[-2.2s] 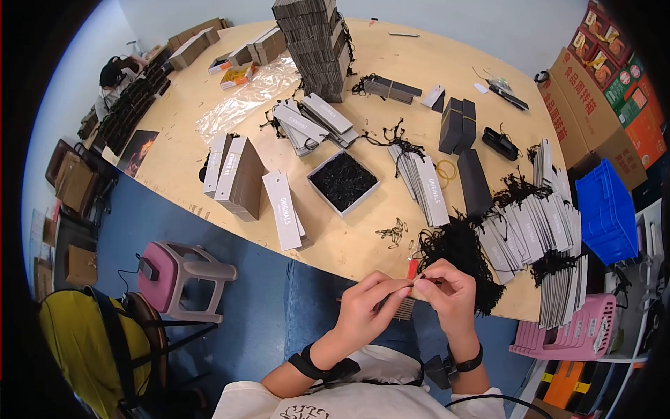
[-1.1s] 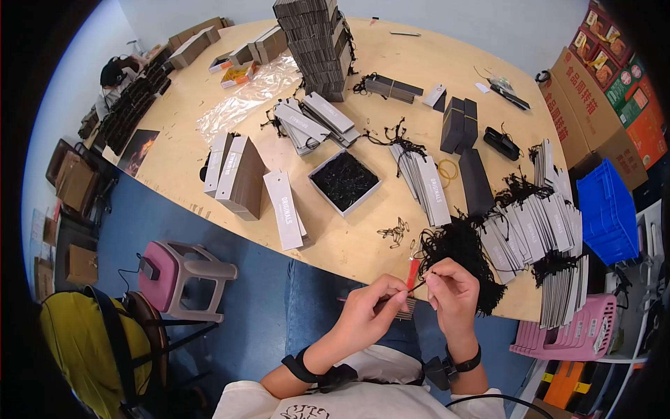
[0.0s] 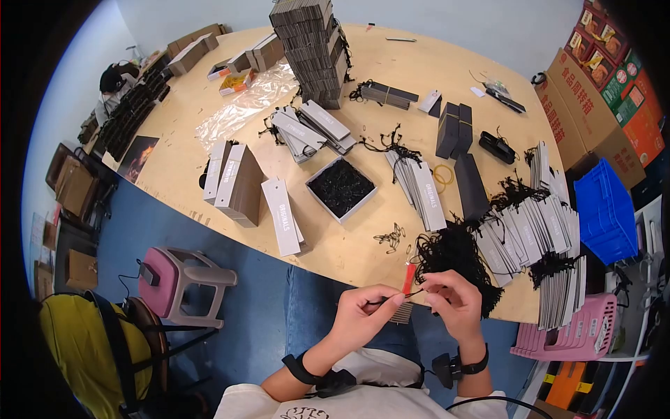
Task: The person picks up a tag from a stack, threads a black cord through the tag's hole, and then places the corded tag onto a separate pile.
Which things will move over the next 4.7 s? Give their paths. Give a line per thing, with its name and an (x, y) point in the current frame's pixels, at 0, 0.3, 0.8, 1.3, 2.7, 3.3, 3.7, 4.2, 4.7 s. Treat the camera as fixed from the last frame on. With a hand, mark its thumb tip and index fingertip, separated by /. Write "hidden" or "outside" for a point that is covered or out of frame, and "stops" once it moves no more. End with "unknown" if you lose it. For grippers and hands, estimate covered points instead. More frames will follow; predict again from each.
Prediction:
left hand: (400, 298)/(404, 296) (399, 300)/(405, 300) (400, 301)/(403, 297) (400, 303)/(403, 300) (389, 286)/(397, 283) (401, 306)/(401, 305) (399, 301)/(397, 298) stops
right hand: (431, 288)/(428, 278) (420, 300)/(421, 293) (413, 308)/(419, 297) (410, 312)/(415, 303) (417, 297)/(414, 291) (413, 300)/(412, 296) (408, 301)/(407, 297) stops

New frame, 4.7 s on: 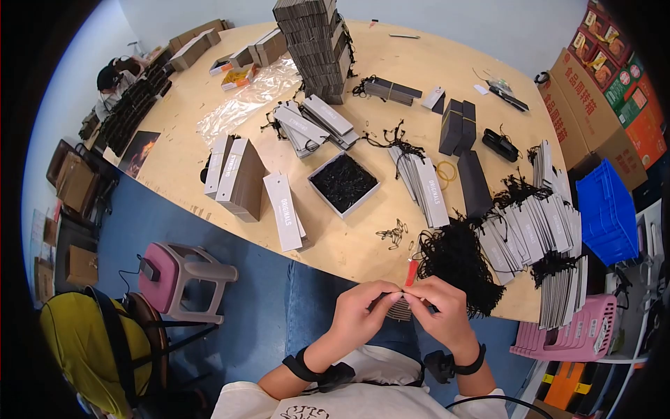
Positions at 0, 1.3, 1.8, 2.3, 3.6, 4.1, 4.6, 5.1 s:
black cord: (403, 292) (404, 296) (404, 296) (404, 307) stops
left hand: (398, 294)/(396, 291) (399, 295)/(396, 293) (401, 296)/(396, 294) (400, 306)/(403, 305) stops
right hand: (409, 297)/(408, 289) (412, 300)/(411, 296) (409, 303)/(410, 297) (413, 308)/(416, 305) (413, 309)/(415, 305) (415, 308)/(417, 304) (413, 309)/(413, 304) (415, 308)/(420, 306)

